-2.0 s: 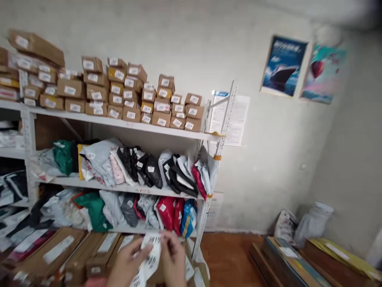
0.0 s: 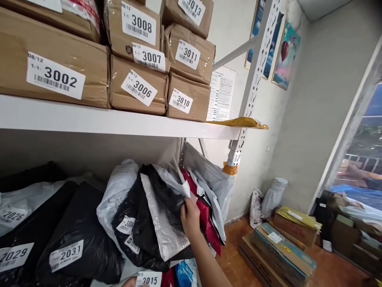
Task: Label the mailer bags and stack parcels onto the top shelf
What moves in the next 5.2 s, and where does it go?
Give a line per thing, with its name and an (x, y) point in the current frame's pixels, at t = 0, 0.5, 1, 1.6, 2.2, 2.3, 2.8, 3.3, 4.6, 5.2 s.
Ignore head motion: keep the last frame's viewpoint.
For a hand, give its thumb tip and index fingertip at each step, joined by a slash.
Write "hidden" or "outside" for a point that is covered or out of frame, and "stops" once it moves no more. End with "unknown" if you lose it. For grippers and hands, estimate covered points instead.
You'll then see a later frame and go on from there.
strip of numbered labels: hidden (170, 279) (141, 280) (175, 256) (158, 259) (149, 274) (154, 262) (152, 268) outside outside
translucent white mailer bag: (164, 223) (165, 220) (174, 197) (174, 196) (169, 209) (167, 210) (180, 195) (187, 186) (189, 217) (189, 217)
thin black mailer bag: (169, 198) (173, 202) (180, 188) (179, 189) (178, 209) (178, 209) (183, 186) (190, 181) (188, 210) (188, 210)
light gray mailer bag: (174, 182) (175, 186) (187, 181) (188, 182) (192, 193) stops
label 3015: hidden hidden hidden hidden hidden hidden (163, 234) (159, 244) (150, 228) (152, 227)
label 3016: hidden hidden hidden hidden hidden hidden hidden hidden (139, 267) (162, 260)
right hand: (184, 205)/(180, 201) (181, 231)/(180, 209) (187, 216)/(187, 205) (184, 215)/(186, 204) (175, 238)/(169, 246) (168, 245)/(161, 245) (180, 214)/(174, 209) (182, 206)/(177, 210) (151, 235)/(152, 228) (168, 261)/(165, 257)

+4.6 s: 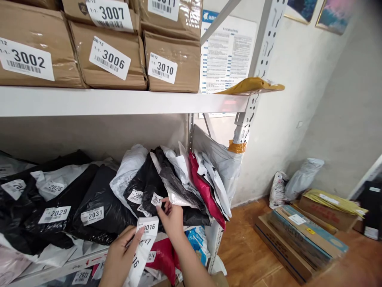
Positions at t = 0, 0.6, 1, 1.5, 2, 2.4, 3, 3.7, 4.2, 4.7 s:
strip of numbered labels: (141, 251) (158, 250) (162, 235) (162, 256) (156, 248) (160, 233) (154, 219) (158, 229) (180, 228) (187, 225)
translucent white mailer bag: (169, 185) (169, 185) (169, 185) (169, 185) (165, 190) (166, 203) stops
thin black mailer bag: (178, 183) (178, 183) (178, 183) (178, 183) (178, 183) (165, 180) (162, 171) (162, 171) (162, 171) (167, 191)
label 3016: (147, 227) (165, 224) (168, 206) (174, 201) (173, 203) (171, 205) stops
label 3017: hidden hidden hidden hidden (157, 225) (162, 209) (164, 182) (164, 185) (164, 185) hidden
label 3018: hidden hidden hidden hidden hidden hidden hidden (163, 198) (183, 195) (196, 192)
left hand: (144, 230)/(145, 232) (164, 224)/(166, 224) (172, 220)/(170, 214) (167, 235)/(165, 246) (156, 223)/(156, 219) (162, 209)/(163, 211) (162, 183)/(159, 187) (160, 199)/(159, 210) (177, 201)/(176, 200) (155, 186)/(162, 191)
right hand: (158, 205)/(159, 200) (169, 225)/(168, 222) (173, 203)/(173, 204) (180, 199)/(178, 200) (172, 204)/(174, 195) (170, 200)/(167, 198) (166, 183)/(165, 184) (168, 187)/(171, 177) (183, 200)/(178, 196) (195, 190)/(191, 185)

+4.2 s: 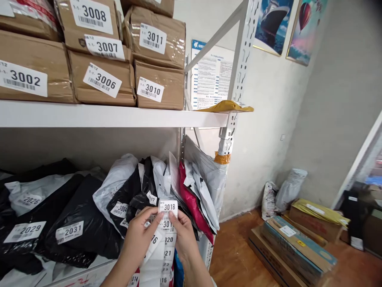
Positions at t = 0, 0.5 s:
strip of numbered labels: (164, 243) (171, 240)
thin black mailer bag: (148, 187) (153, 204)
label 3018: (169, 207) (182, 204)
left hand: (162, 214)/(162, 213) (142, 199)/(148, 204)
right hand: (168, 213)/(164, 209) (181, 202)/(178, 197)

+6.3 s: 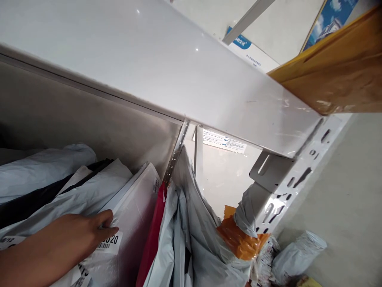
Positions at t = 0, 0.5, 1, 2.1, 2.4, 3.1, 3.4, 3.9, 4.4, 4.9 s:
flat white mailer: (131, 223) (132, 209) (133, 194) stops
red mailer bag: (152, 239) (152, 239) (138, 271) hidden hidden hidden hidden hidden hidden hidden
pale gray mailer bag with black edge: (167, 243) (167, 243) (167, 243) (160, 247) (157, 250) (153, 229) (156, 223) (152, 233) (140, 255) (142, 240)
label 3022: hidden hidden hidden hidden hidden outside (133, 266) hidden hidden hidden

